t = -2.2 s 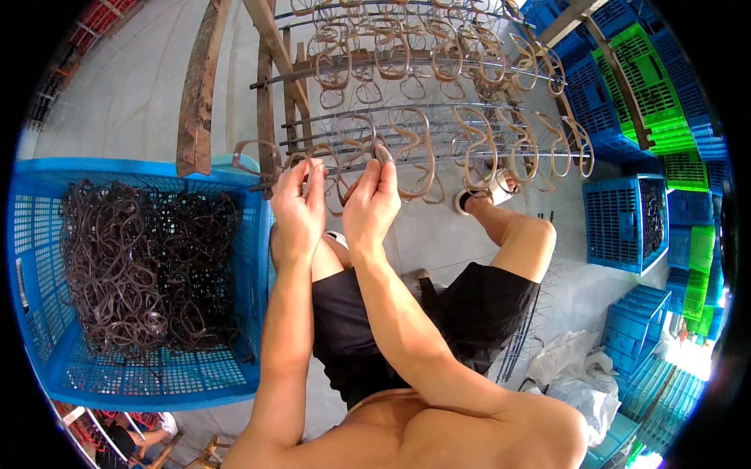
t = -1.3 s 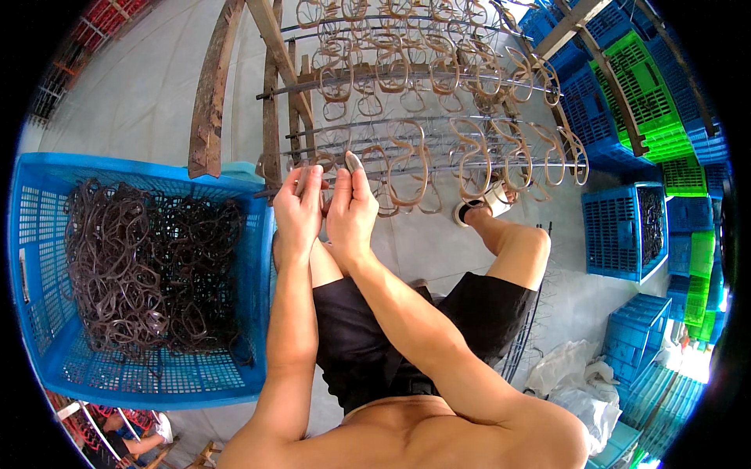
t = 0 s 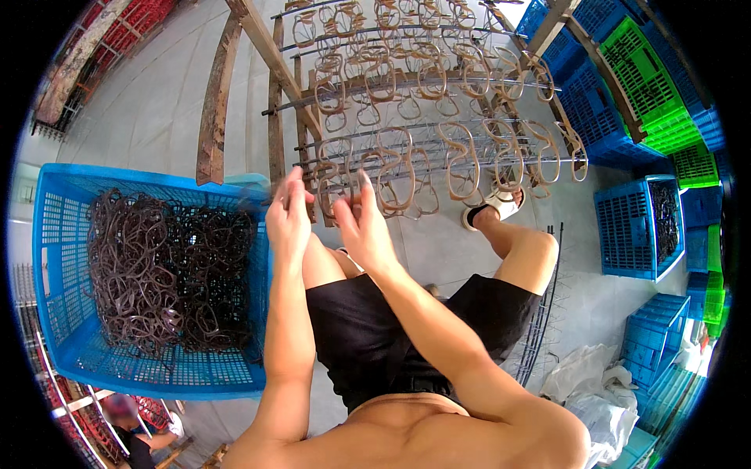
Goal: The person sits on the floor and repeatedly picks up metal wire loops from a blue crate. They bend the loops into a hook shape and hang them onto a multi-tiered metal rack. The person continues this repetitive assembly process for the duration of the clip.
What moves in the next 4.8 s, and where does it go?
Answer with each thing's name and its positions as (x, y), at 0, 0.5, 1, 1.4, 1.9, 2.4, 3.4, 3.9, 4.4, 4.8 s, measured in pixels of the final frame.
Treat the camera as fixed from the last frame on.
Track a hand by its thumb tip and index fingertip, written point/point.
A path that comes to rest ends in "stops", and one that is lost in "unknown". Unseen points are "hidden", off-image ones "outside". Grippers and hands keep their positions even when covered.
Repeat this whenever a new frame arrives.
metal rod loaded with eyeglass frames: (437, 171) (429, 173) (407, 116) (425, 29) (405, 25) (412, 73) stops
metal rod with wire prongs: hidden hidden hidden outside outside outside (446, 165) (426, 160) stops
brown eyeglass frame: (332, 188) (321, 185) (244, 113) (245, 66) (249, 29) hidden hidden hidden hidden hidden
brown eyeglass frame: (287, 188) (237, 208) (102, 185) (123, 179) (160, 171) outside (326, 207) (336, 248) (359, 285) (500, 250)
left hand: (298, 184)/(294, 175) (286, 207)/(281, 193) (191, 146)/(177, 122) (233, 56)/(223, 36) (178, 137)/(132, 108) unknown
right hand: (343, 208)/(351, 189) (558, 160)/(560, 148) (626, 159)/(629, 148) (606, 85)/(605, 74) (559, 36)/(560, 30) unknown

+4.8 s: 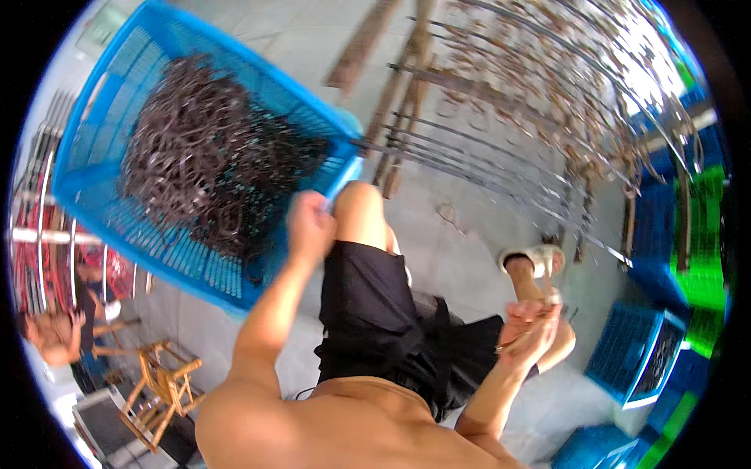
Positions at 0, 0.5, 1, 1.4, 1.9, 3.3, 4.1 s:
brown eyeglass frame: (542, 299) (637, 273) (619, 240) (617, 234) (620, 238) hidden (618, 242)
brown eyeglass frame: hidden hidden hidden hidden (277, 179) (421, 244) (601, 236)
brown eyeglass frame: hidden hidden hidden hidden hidden (391, 271) (446, 270)
brown eyeglass frame: hidden hidden hidden hidden hidden (366, 218) (434, 232)
left hand: (325, 214)/(326, 204) (285, 171)/(287, 162) (278, 184)/(280, 181) (275, 182)/(276, 181) (276, 184)/(272, 176) (398, 264)/(403, 252) (445, 276)/(454, 253)
right hand: (555, 309)/(551, 289) (629, 283)/(635, 275) (625, 253)/(618, 252) (619, 251)/(614, 246) (622, 246)/(615, 244) (618, 209)/(633, 218) (604, 246)/(597, 245)

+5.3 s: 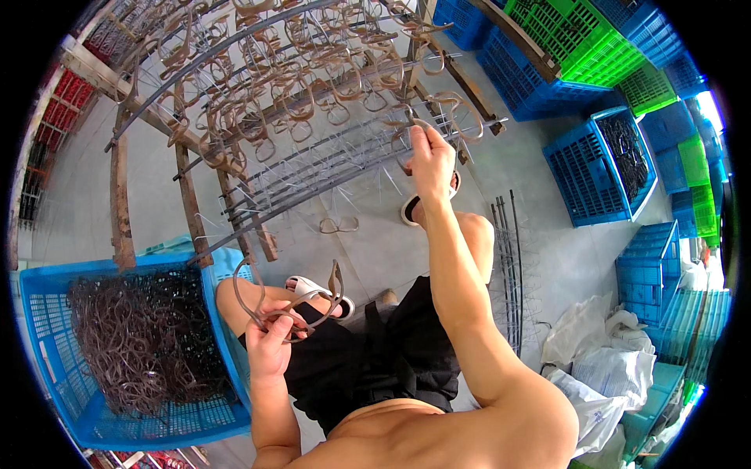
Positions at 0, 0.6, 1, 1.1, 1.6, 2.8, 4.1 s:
brown eyeglass frame: (323, 299) (339, 292) (354, 235) (351, 225) (380, 151) (362, 158) (362, 158)
brown eyeglass frame: (256, 299) (257, 309) (303, 305) (304, 300) (310, 290) (332, 305) (311, 184)
left hand: (285, 319)/(285, 304) (277, 313)/(279, 294) (347, 306)/(338, 298) (342, 299)/(337, 286) (323, 306)/(331, 300) (334, 324)/(337, 316) (188, 336)/(185, 339)
right hand: (416, 128)/(411, 139) (361, 232)/(372, 194) (363, 262)/(360, 249) (377, 235)/(371, 236) (393, 151)/(385, 152) (337, 244)/(336, 220) (317, 177)/(320, 167)

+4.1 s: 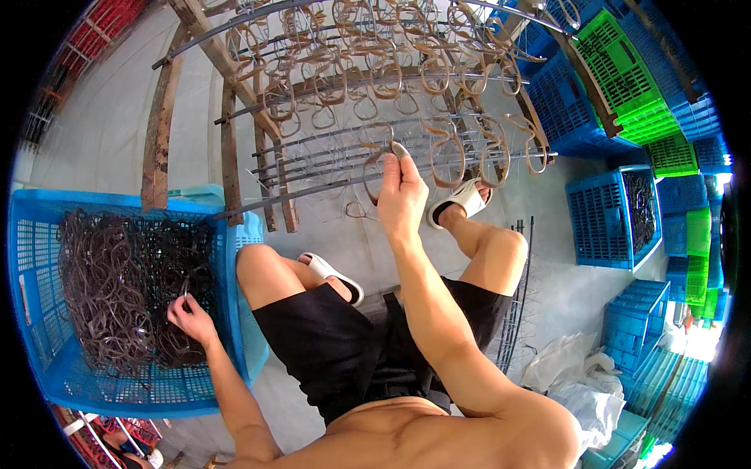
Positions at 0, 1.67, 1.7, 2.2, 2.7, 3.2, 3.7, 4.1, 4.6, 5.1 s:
brown eyeglass frame: (185, 293) (351, 181) (352, 180) (342, 171) (337, 173) (317, 178) (326, 177) stops
brown eyeglass frame: hidden hidden hidden hidden (205, 293) (200, 296) (230, 326) (234, 323) (212, 238) (263, 191)
brown eyeglass frame: hidden hidden hidden hidden hidden (200, 294) (218, 288) (217, 269) (183, 271) (218, 206)
left hand: (187, 297)/(183, 299) (210, 269)/(199, 268) (212, 269)/(202, 270) (184, 283)/(186, 281) (188, 285)/(195, 281) (186, 290)/(194, 285) (219, 320)/(227, 317) (236, 303)/(243, 301) (233, 286)/(238, 281) (256, 207)/(252, 196)
right hand: (388, 159)/(390, 150) (375, 185)/(371, 176) (370, 180)/(366, 174) (361, 166)/(355, 180) (358, 170)/(347, 181) (328, 171)/(329, 171) (311, 222)/(320, 196) (266, 305)/(270, 289) (262, 270)/(260, 235) (300, 186)/(294, 197)

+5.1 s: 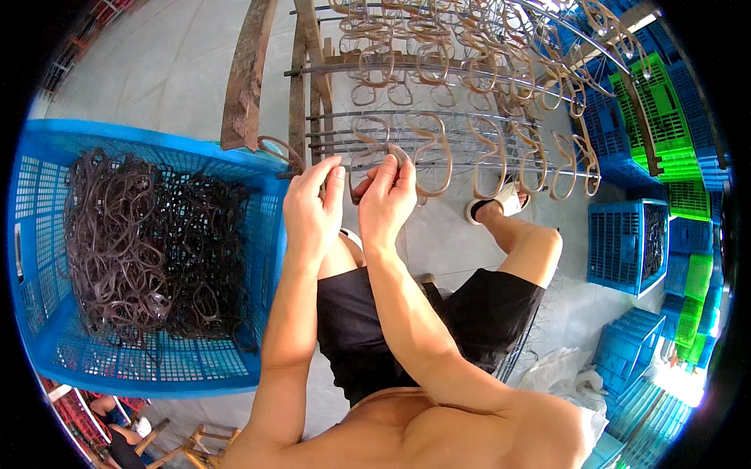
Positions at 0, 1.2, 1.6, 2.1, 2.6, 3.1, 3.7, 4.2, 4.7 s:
brown eyeglass frame: (372, 155) (370, 152) (352, 152) (349, 155) (360, 154) (357, 175) stops
brown eyeglass frame: (293, 162) (303, 161) (302, 164) (303, 161) (303, 165) (309, 266) (570, 248) (596, 173) (588, 157)
left hand: (341, 171)/(336, 158) (345, 172)/(341, 168) (331, 171)/(334, 168) (328, 165)/(338, 172) (340, 171)/(338, 171) (290, 304)/(280, 282) (235, 230)/(222, 231) (208, 250)/(198, 246) (222, 266)/(220, 262)
right hand: (392, 159)/(382, 169) (381, 159)/(371, 160) (357, 166)/(362, 150) (356, 161)/(361, 146) (370, 165)/(367, 167) (371, 261)/(368, 253) (582, 242)/(576, 240) (606, 183)/(602, 180) (600, 170)/(596, 168)

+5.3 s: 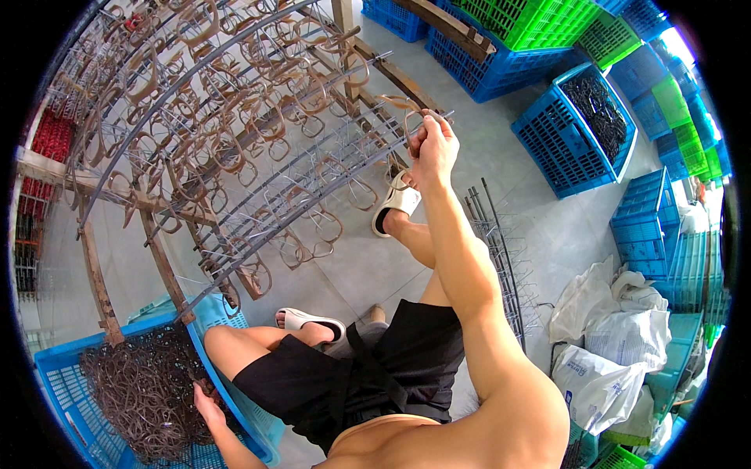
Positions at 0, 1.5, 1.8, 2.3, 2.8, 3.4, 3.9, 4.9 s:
brown eyeglass frame: hidden hidden hidden (199, 372) (201, 371) (194, 369) (183, 367) (370, 150)
left hand: (194, 384)/(198, 380) (202, 383)/(198, 380) (204, 382)/(201, 379) (202, 375)/(197, 373) (201, 374)/(197, 373) (192, 389)/(189, 385) (203, 401)/(189, 396) (188, 395)/(181, 390)
right hand: (430, 116)/(425, 114) (427, 115)/(422, 118) (420, 115)/(418, 124) (415, 120)/(414, 130) (417, 119)/(417, 128) (412, 115)/(421, 116) (199, 377)/(180, 352) (389, 149)/(382, 146)

